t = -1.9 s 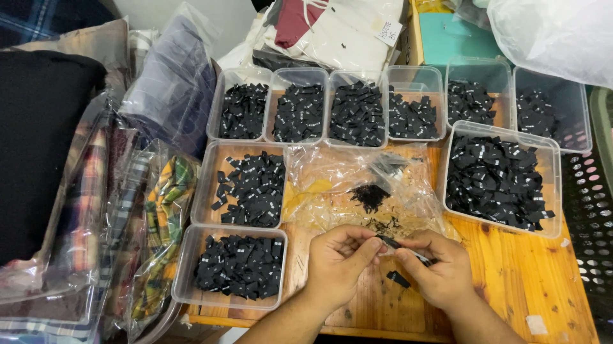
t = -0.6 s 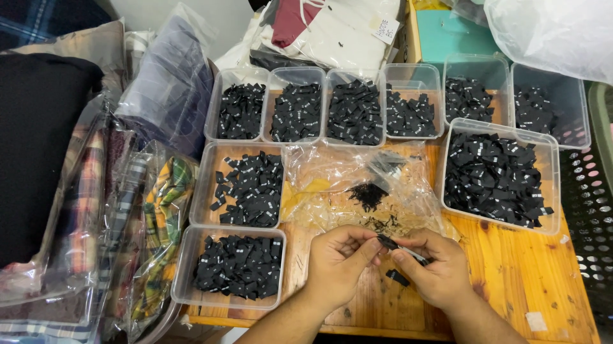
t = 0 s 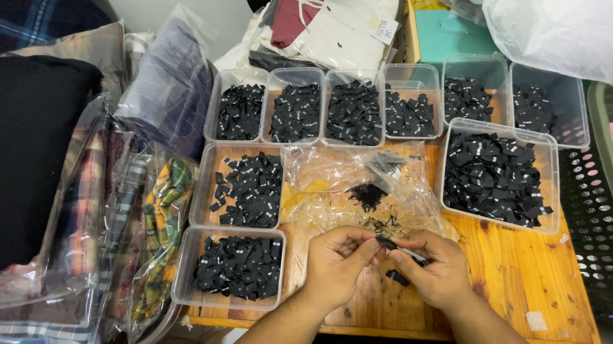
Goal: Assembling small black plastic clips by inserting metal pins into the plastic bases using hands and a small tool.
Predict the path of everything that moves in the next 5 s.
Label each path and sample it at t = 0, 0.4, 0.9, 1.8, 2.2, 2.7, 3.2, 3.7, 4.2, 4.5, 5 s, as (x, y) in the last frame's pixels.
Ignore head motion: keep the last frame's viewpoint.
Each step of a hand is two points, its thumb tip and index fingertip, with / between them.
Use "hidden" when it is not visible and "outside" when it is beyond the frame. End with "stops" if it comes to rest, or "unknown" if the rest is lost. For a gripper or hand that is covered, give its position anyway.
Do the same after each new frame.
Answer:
small metal thread snips: (402, 249) (403, 249) (402, 250) (400, 246) (402, 238) (403, 235) (405, 231) (405, 229) (401, 234) (398, 238) (396, 241)
small black label piece: (380, 239) (380, 240) (380, 242) (379, 235) (378, 232) (373, 229) (376, 233) (369, 229) (376, 231) (372, 227) (372, 227)
left hand: (378, 245)/(378, 239) (378, 245)/(379, 240) (380, 245)/(381, 242) (378, 241)/(379, 239) (376, 237)/(377, 234) (364, 230)/(373, 223) (380, 239)/(381, 230) (374, 238)/(372, 219) (374, 239)/(372, 234) (371, 235)/(369, 218) (366, 231)/(367, 224)
right hand: (395, 256)/(396, 245) (394, 256)/(396, 244) (394, 255)/(397, 246) (392, 248)/(394, 241) (400, 245)/(402, 234) (401, 241)/(400, 230) (407, 239)/(408, 231) (408, 238)/(408, 229) (401, 243)/(401, 232) (395, 247)/(396, 232) (393, 248)/(395, 237)

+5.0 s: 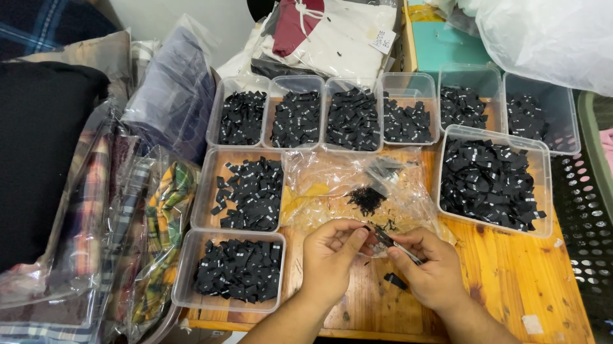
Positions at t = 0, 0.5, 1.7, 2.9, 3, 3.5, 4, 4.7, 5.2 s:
small black label piece: (370, 229) (374, 236) (378, 240) (379, 243) (379, 243) (379, 242) (377, 238) (369, 230) (378, 247)
left hand: (365, 233)/(366, 227) (371, 240)/(371, 233) (374, 243)/(375, 239) (378, 246)/(378, 242) (378, 246)/(378, 242) (375, 246)/(376, 242) (374, 242)/(375, 240) (351, 232)/(370, 225) (374, 251)/(376, 244)
right hand: (390, 250)/(393, 240) (391, 254)/(394, 243) (391, 257)/(394, 246) (390, 258)/(394, 245) (391, 257)/(393, 245) (390, 255)/(393, 245) (388, 252)/(391, 246) (402, 245)/(403, 236) (408, 245)/(411, 237)

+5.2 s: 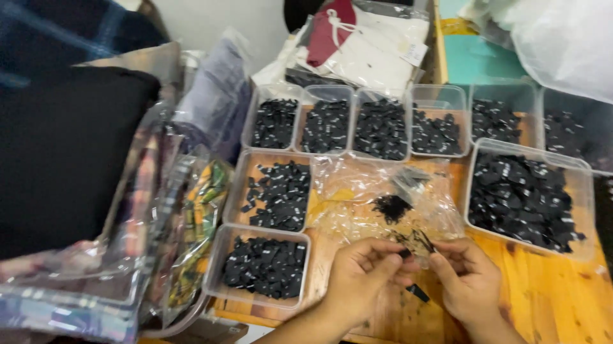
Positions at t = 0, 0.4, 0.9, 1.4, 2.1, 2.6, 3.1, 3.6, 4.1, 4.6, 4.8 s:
small metal thread snips: (427, 245) (422, 245) (421, 245) (431, 248) (440, 251) (438, 249) (437, 247) (422, 251) (416, 250) stops
small black label piece: (404, 253) (305, 160) hidden hidden hidden hidden hidden hidden hidden hidden hidden
small black label piece: (420, 294) (420, 294) (420, 294) (420, 294) (423, 295) (417, 284) (404, 273) (400, 237) stops
small black label piece with white print: (411, 288) (411, 288) (411, 288) (411, 288) (406, 282) (404, 278) (402, 274) (400, 269) stops
left hand: (400, 257)/(402, 251) (300, 166)/(306, 157) (270, 140)/(274, 132) (377, 255)/(384, 251) (421, 295)/(423, 295) (414, 284)/(420, 282) (407, 279)/(409, 273) (401, 243)/(403, 228) (393, 239)/(397, 236) (392, 241)/(395, 238) (394, 244)/(396, 242)
right hand: (434, 255)/(438, 248) (426, 253)/(430, 247) (425, 252)/(429, 245) (435, 259)/(440, 250) (440, 258)/(443, 248) (439, 258)/(441, 247) (439, 260)/(440, 247) (423, 259)/(425, 247) (420, 258)/(422, 249) stops

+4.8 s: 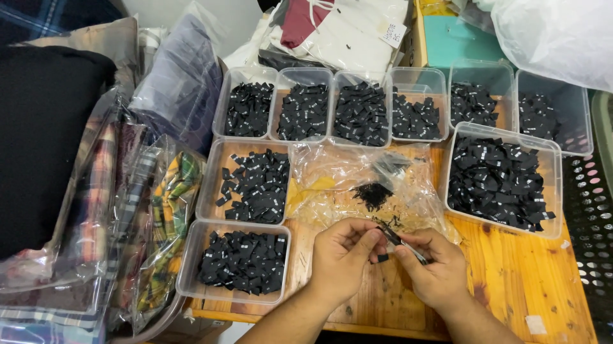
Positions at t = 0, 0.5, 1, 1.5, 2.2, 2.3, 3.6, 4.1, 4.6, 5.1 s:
left hand: (378, 233)/(379, 232) (381, 238)/(384, 233) (380, 237)/(383, 233) (380, 237)/(383, 234) (384, 240)/(388, 237) (383, 239)/(387, 238) (365, 224)/(376, 213) (372, 224)/(375, 210) (373, 224)/(375, 208) (381, 234)/(382, 223)
right hand: (400, 248)/(403, 239) (398, 251)/(401, 238) (396, 249)/(399, 240) (397, 249)/(400, 242) (396, 249)/(398, 241) (396, 249)/(398, 242) (410, 241)/(411, 230) stops

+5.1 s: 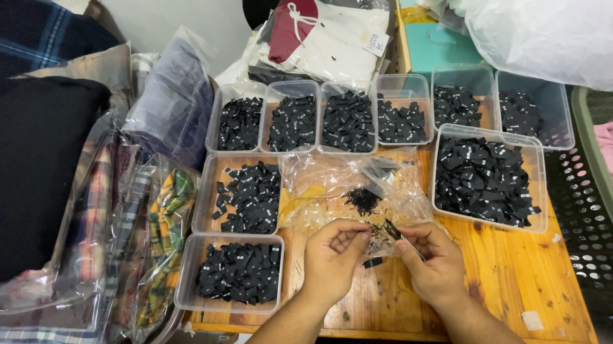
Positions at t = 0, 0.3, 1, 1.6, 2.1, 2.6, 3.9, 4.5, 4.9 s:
small metal thread snips: (397, 235) (397, 235) (398, 234) (397, 236) (398, 244) (401, 246) stops
small black label piece: (368, 230) (369, 232) (372, 231) (374, 232) (382, 242) (385, 244) (389, 246) stops
left hand: (368, 238)/(369, 227) (364, 235)/(362, 225) (370, 240)/(369, 227) (371, 240)/(372, 229) (380, 247)/(379, 238) (382, 249)/(382, 241) (386, 252)/(383, 243) (384, 254)/(382, 245) (383, 253)/(386, 249)
right hand: (398, 244)/(400, 232) (398, 243)/(399, 232) (399, 244)/(400, 232) (396, 244)/(398, 232) (386, 251)/(392, 232) (387, 252)/(391, 237) (389, 253)/(390, 248) (387, 259)/(390, 250) (388, 256)/(394, 256)

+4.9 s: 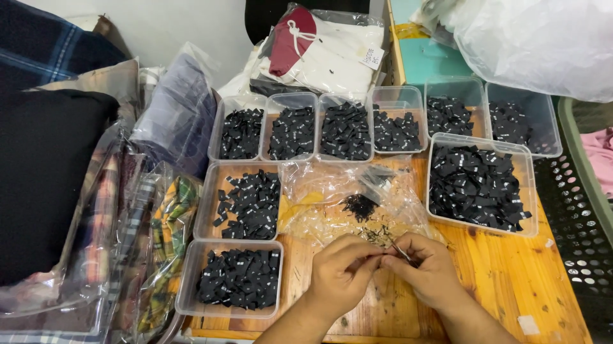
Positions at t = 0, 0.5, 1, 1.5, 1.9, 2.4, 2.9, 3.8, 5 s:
small metal thread snips: (399, 249) (401, 246) (402, 245) (396, 240) (388, 244) (384, 245) (385, 248) stops
small black label piece: (384, 252) (385, 248) (382, 244) (367, 233) (365, 232) (364, 233) (367, 238) (371, 244) (371, 243)
left hand: (378, 254)/(381, 250) (381, 254)/(381, 244) (378, 250)/(379, 242) (365, 240)/(367, 229) (361, 237)/(364, 231) (360, 237)/(364, 235) (364, 241)/(366, 238) (368, 245)/(371, 241) (367, 245)/(371, 242)
right hand: (384, 259)/(391, 259) (388, 251)/(387, 249) (387, 250)/(386, 241) (399, 248)/(387, 238) (388, 250)/(376, 241) (385, 252)/(377, 241) (382, 255)/(376, 244) (382, 256)/(379, 241) (383, 256)/(389, 253)

